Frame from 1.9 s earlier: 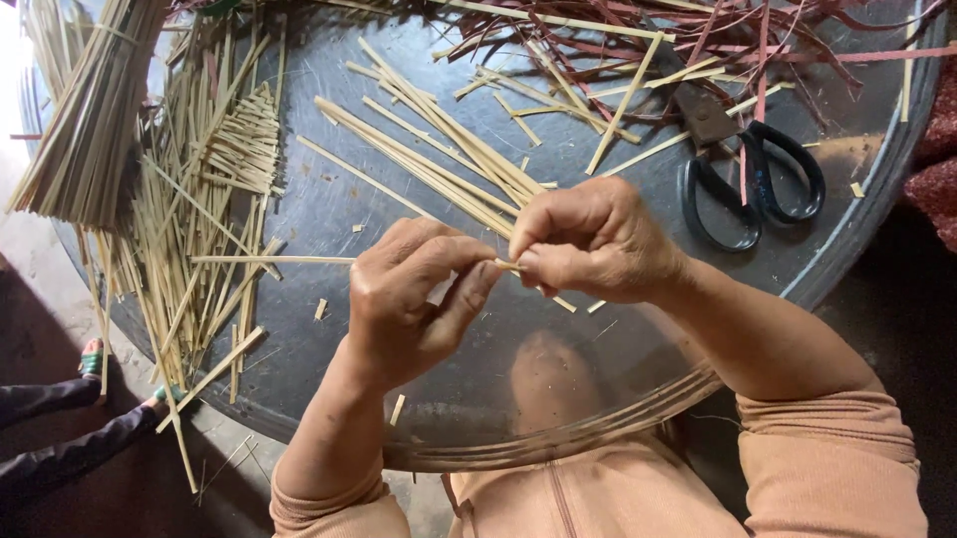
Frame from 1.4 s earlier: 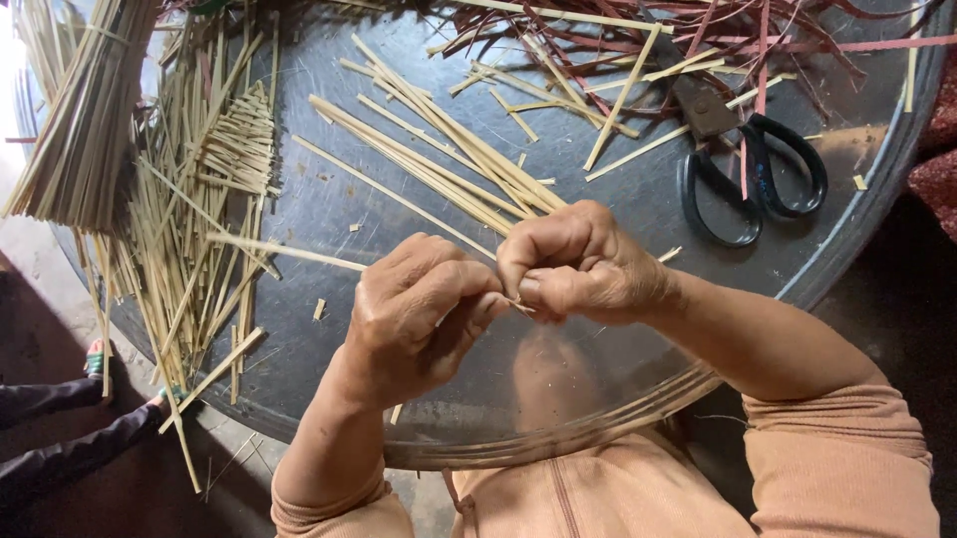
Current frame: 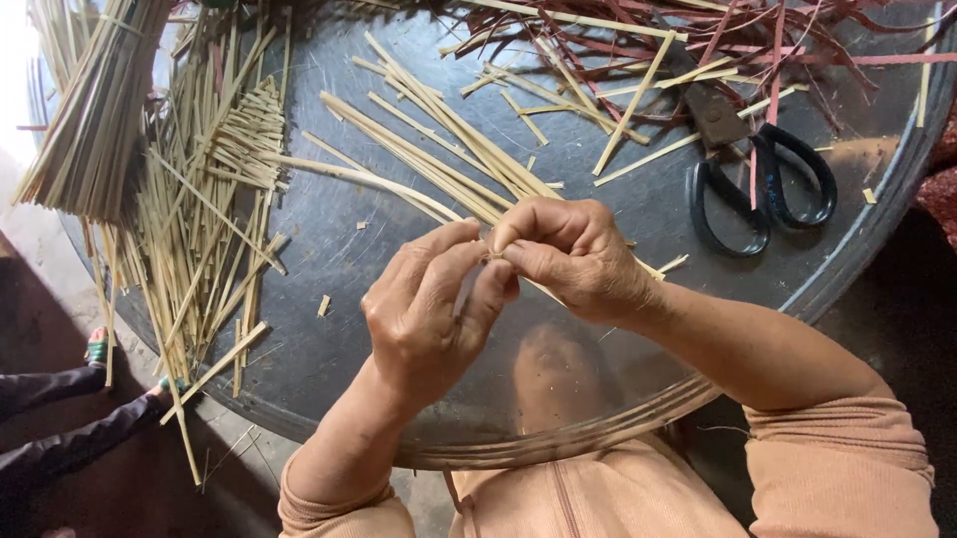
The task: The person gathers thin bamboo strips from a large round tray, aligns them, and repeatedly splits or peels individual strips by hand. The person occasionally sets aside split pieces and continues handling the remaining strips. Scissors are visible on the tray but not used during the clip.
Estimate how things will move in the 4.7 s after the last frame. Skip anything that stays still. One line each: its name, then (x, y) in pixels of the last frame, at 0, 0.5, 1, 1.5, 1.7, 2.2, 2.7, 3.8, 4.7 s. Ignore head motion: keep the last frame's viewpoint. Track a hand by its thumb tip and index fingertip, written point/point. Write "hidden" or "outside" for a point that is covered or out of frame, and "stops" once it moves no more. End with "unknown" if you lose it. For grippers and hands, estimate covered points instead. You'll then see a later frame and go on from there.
thin bamboo strip: (392, 188) (385, 195) (392, 200) (420, 223) (440, 221) (491, 258) (518, 215) (515, 205) (675, 57)
left hand: (502, 258)/(488, 249) (449, 254)/(456, 265) (349, 229)/(384, 253) (560, 313)/(504, 224) (538, 262)/(530, 215) (459, 277)/(459, 262) (431, 318)/(448, 298) (479, 409)/(514, 375) (519, 246)/(526, 267)
right hand: (503, 247)/(495, 260) (490, 253)/(482, 266) (534, 201)/(517, 197) (515, 208)/(511, 192) (530, 218)/(521, 190) (511, 245)/(511, 261) (543, 235)/(514, 208) (517, 274)/(525, 265) (558, 178)/(560, 160)

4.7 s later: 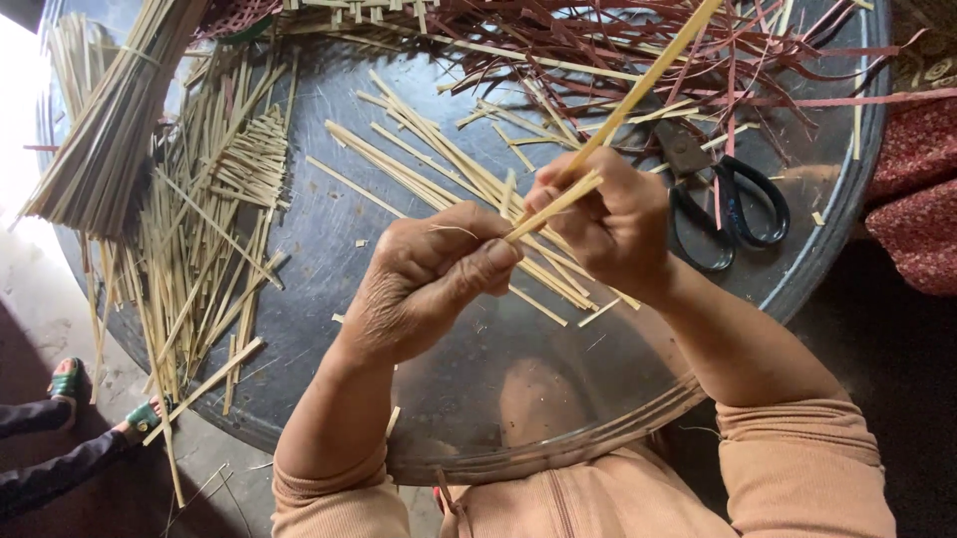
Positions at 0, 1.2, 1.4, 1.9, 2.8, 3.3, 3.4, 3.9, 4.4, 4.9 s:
thin bamboo strip: (636, 94) (639, 100) (633, 96) (687, 156) (636, 118) (652, 192) (669, 160) (675, 141) (678, 160) (641, 274)
thin split bamboo strip: (553, 206) (595, 232) (566, 220) (670, 262) (310, 136) (309, 169) (301, 156) (359, 143) (478, 147) (407, 107)
left hand: (509, 249)/(515, 271) (523, 257)/(531, 278) (507, 244)/(491, 278) (541, 226)/(496, 178) (442, 147)/(462, 166) (466, 160)/(479, 169) (468, 159)/(484, 172) (442, 154)/(457, 165) (501, 178)/(502, 181) (454, 157)/(466, 169)
right hand: (542, 195)/(543, 180) (517, 186)/(514, 178) (523, 171)/(523, 166) (564, 171)/(572, 156) (501, 153)/(508, 148) (492, 165)/(492, 159) (504, 163)/(508, 151) (515, 170)/(518, 163) (527, 164)/(528, 157) (497, 209)/(499, 208)

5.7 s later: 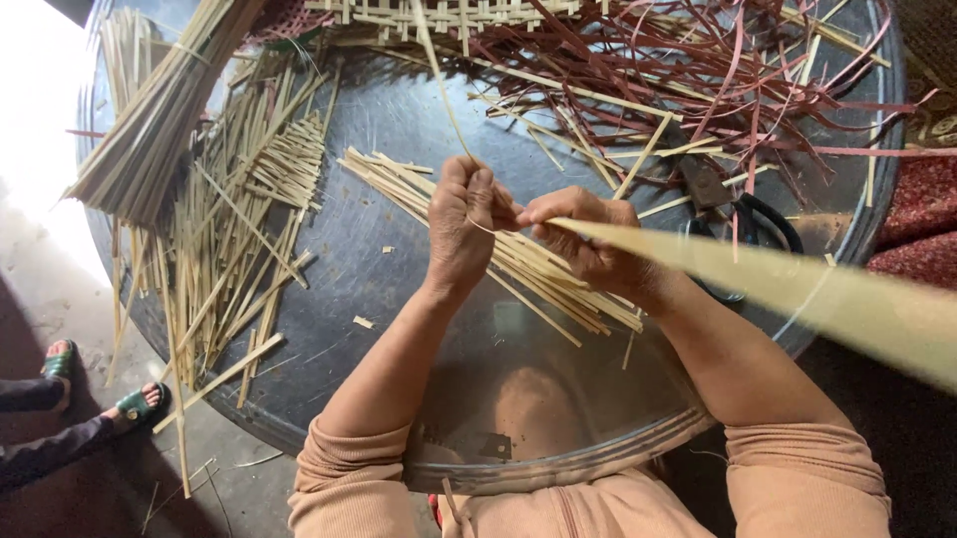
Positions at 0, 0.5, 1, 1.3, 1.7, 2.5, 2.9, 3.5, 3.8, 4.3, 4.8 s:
thin bamboo strip: (673, 251) (528, 152) (531, 141) (511, 138) (492, 142) (486, 154) stops
thin split bamboo strip: (449, 108) (161, 122) hidden hidden hidden hidden hidden hidden hidden hidden hidden
thin yellowish bamboo strip: hidden hidden hidden hidden (502, 241) (480, 208) (452, 175) (347, 203) (351, 218) (360, 235) (396, 284)
left hand: (481, 168)/(490, 177) (166, 149)/(189, 160) (415, 202)/(420, 192) (412, 195)/(411, 190) (420, 211)/(426, 206) (410, 193)/(406, 200) (331, 178)/(331, 187) (460, 191)/(464, 200) (493, 214)/(482, 219) (503, 219)/(493, 228) (518, 247)/(536, 227)
right hand: (532, 222)/(529, 220) (544, 204)/(533, 196) (567, 195)/(552, 181) (562, 205)/(549, 195) (563, 206)/(552, 198) (537, 222)/(540, 226) (566, 186)/(579, 200) (554, 191)/(551, 178) (554, 196)/(548, 199) (557, 204)/(559, 215) (565, 212)/(564, 234)

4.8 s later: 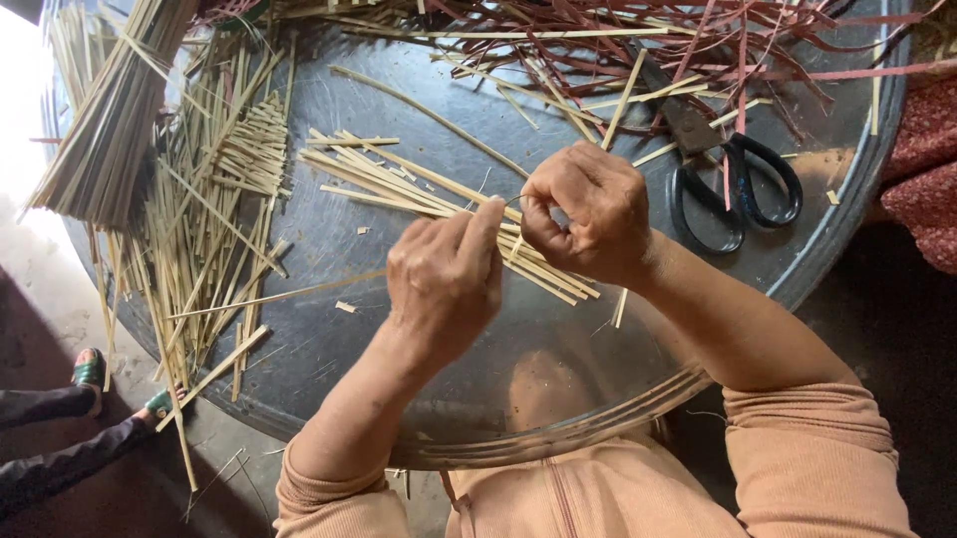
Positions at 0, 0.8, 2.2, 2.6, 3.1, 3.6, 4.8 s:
thin yellowish bamboo strip: (359, 278) (339, 233) (388, 217) (401, 212) (509, 204) (431, 145) (445, 147)
left hand: (486, 227)/(502, 204) (484, 206)/(526, 183) (517, 259)/(512, 263) (527, 268)/(517, 276) (539, 234)/(508, 200) (510, 216)/(504, 207) (469, 222)/(478, 206)
right hand: (533, 184)/(534, 208) (551, 207)/(528, 206) (538, 264)/(526, 267) (536, 268)/(526, 287) (540, 213)/(525, 222) (514, 224)/(509, 223) (519, 215)/(507, 186)

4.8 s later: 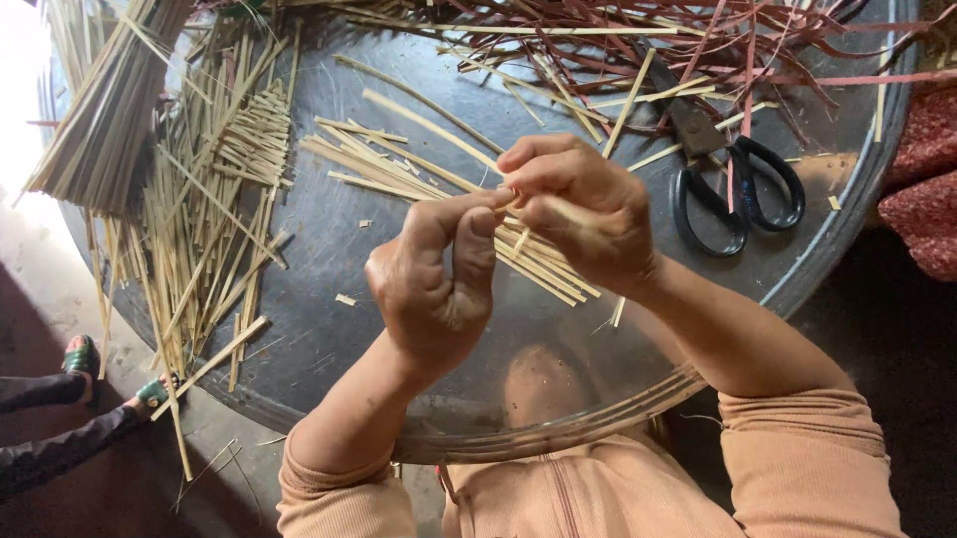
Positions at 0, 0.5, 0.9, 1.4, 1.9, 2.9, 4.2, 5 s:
thin yellowish bamboo strip: (456, 142) (571, 100) (646, 170) (685, 182) (496, 169) (474, 164) (524, 148) (505, 150)
yellowish split bamboo strip: hidden (391, 180) (471, 261) (451, 336) (329, 345) (316, 318) (348, 342) (382, 346)
left hand: (479, 217)/(487, 201) (270, 201)/(311, 206) (418, 274)/(442, 261) (503, 347)/(443, 225) (425, 268)/(427, 246) (384, 271)/(384, 278) (418, 254)/(419, 266) (419, 257)/(416, 268)
right hand: (527, 212)/(516, 182) (693, 57)/(665, 67) (582, 167)/(578, 154) (521, 192)/(517, 190) (433, 233)/(439, 231) (437, 234)/(436, 226) (461, 219)/(466, 207) (462, 216)/(455, 218)

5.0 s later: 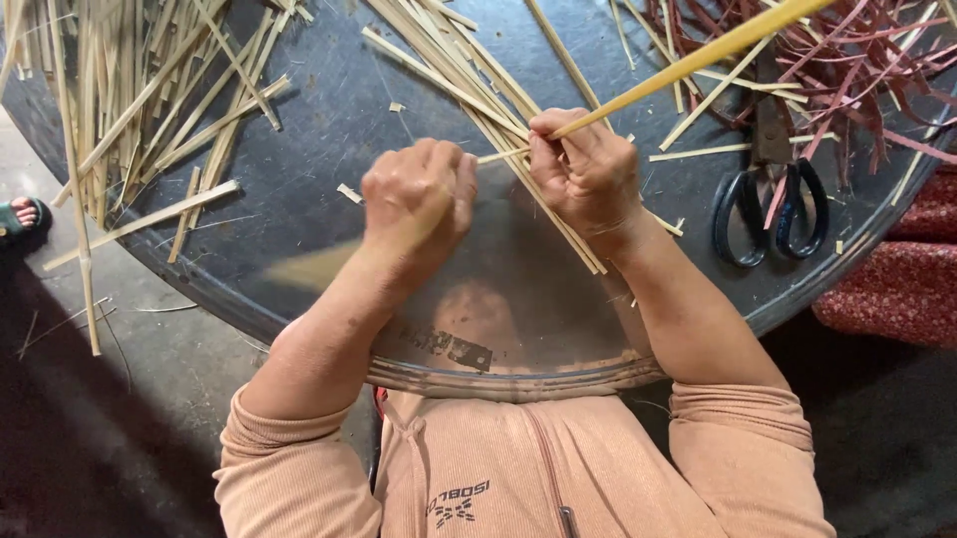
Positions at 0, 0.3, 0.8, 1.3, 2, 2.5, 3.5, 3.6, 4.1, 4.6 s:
thin yellowish bamboo strip: (673, 72) (722, 56) (581, 49) (563, 39) outside stops
yellowish split bamboo strip: (374, 247) (196, 154) (261, 50) outside stops
thin bamboo strip: hidden hidden hidden hidden (424, 99) (424, 84) (452, 119) (445, 156) (467, 180) (486, 110)
loose bunch of bamboo strips: (493, 112) (493, 112) (493, 112) (503, 135) (486, 155) stops
left hand: (463, 161)/(453, 172) (310, 118)/(320, 153) outside (507, 126)/(507, 128) (452, 88)/(435, 104) (418, 80)/(387, 106) (583, 104)/(579, 115) (575, 128)/(592, 123) (613, 168)/(660, 114) (660, 149)/(653, 132)
right hand: (537, 130)/(532, 131) (637, 80)/(633, 76) (622, 113)/(612, 102) (609, 122)/(618, 102) (583, 147)/(589, 144) (710, 64)/(711, 85) (647, 103)/(637, 112) (645, 103)/(639, 110) (661, 128)/(658, 119) (681, 164)/(667, 148)

